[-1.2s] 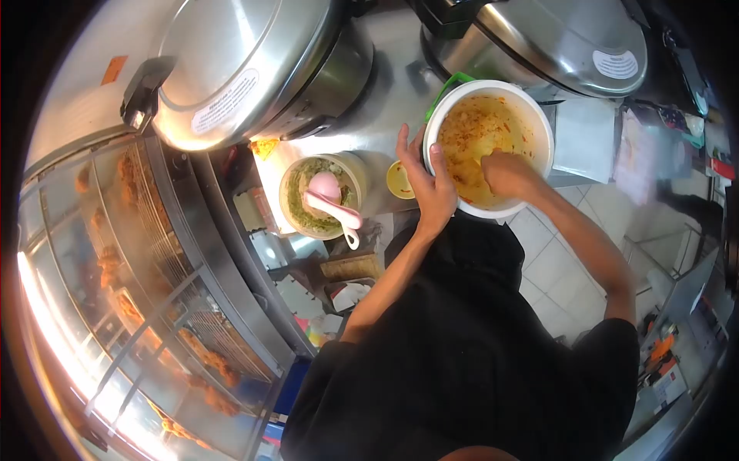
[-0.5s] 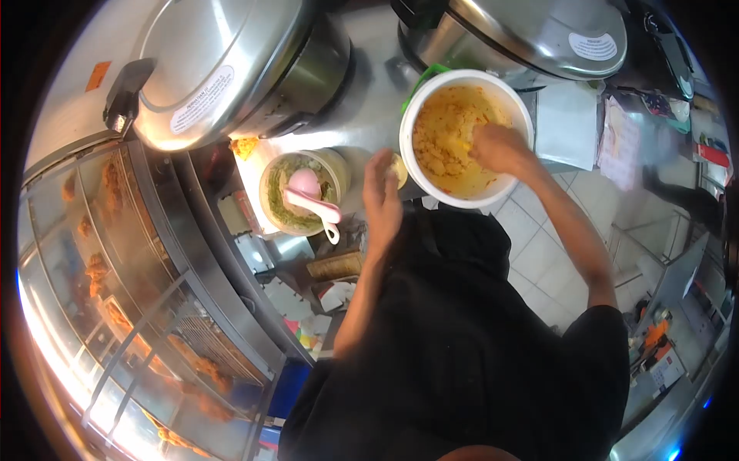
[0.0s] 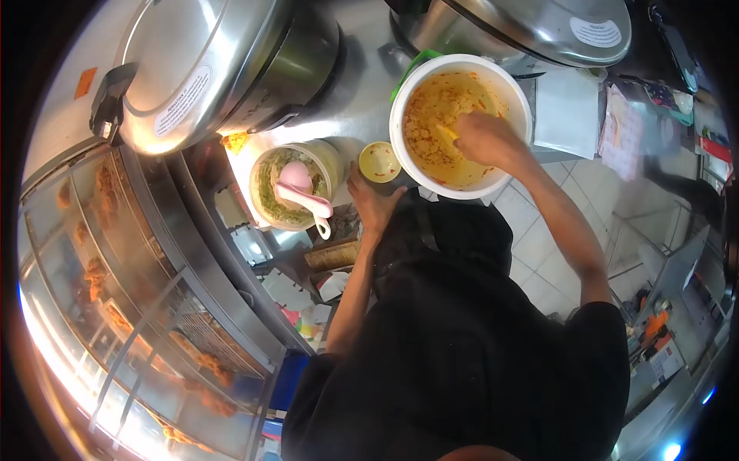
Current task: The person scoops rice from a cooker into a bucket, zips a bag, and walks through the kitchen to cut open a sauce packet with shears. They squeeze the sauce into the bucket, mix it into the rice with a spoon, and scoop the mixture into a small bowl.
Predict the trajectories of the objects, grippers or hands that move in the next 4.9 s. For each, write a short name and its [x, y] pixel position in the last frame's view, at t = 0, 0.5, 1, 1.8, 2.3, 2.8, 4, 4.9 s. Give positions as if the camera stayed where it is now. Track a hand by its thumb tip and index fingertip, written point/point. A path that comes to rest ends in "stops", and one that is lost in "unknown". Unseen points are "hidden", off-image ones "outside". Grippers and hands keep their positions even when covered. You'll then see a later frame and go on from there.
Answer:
small yellow bowl: [379, 163] [376, 171] [410, 126] [392, 91] [356, 117] [452, 127] [414, 106] [380, 106]
pale yellow rice paddle: [446, 134] [461, 102] [466, 117] [433, 142] [464, 134] [516, 114] [429, 125] [424, 140]
left hand: [401, 187]/[357, 162] [397, 178]/[357, 165] [438, 148]/[345, 111] [418, 110]/[326, 76] [373, 145]/[310, 89] [456, 156]/[421, 86] [436, 123]/[369, 76] [409, 123]/[345, 89]
right hand: [462, 147]/[468, 139] [480, 120]/[482, 119] [473, 143]/[473, 144] [444, 133]/[472, 143] [496, 123]/[505, 145] [550, 112]/[561, 143] [448, 135]/[448, 134] [429, 131]/[460, 144]

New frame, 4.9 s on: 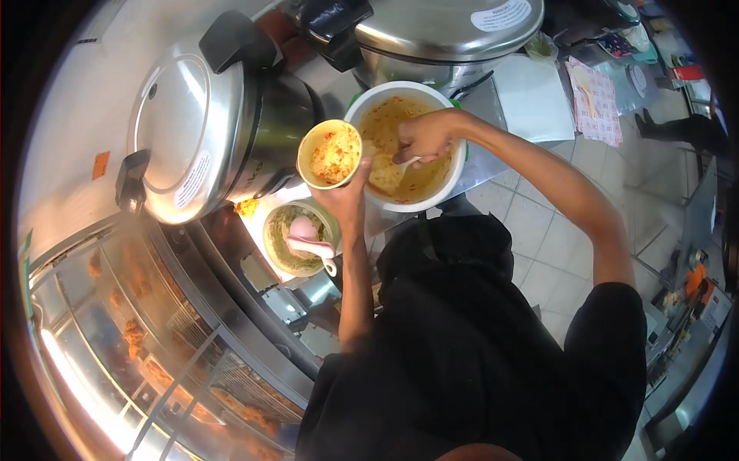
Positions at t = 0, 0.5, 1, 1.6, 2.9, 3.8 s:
small yellow bowl: [330, 154] [329, 157] [403, 146] [388, 147] [354, 158] [306, 168]
pale yellow rice paddle: [393, 171] [428, 143] [409, 151] [399, 169] hidden [397, 166]
left hand: [371, 160]/[315, 146] [370, 175]/[307, 136] [430, 170]/[396, 129] [416, 170]/[361, 122] [391, 167]/[327, 139] [341, 179]/[295, 157]
right hand: [394, 162]/[425, 165] [454, 130]/[478, 150] [461, 192]/[457, 171] [451, 216]/[445, 175] [422, 156]/[422, 159] [411, 157]/[440, 169]

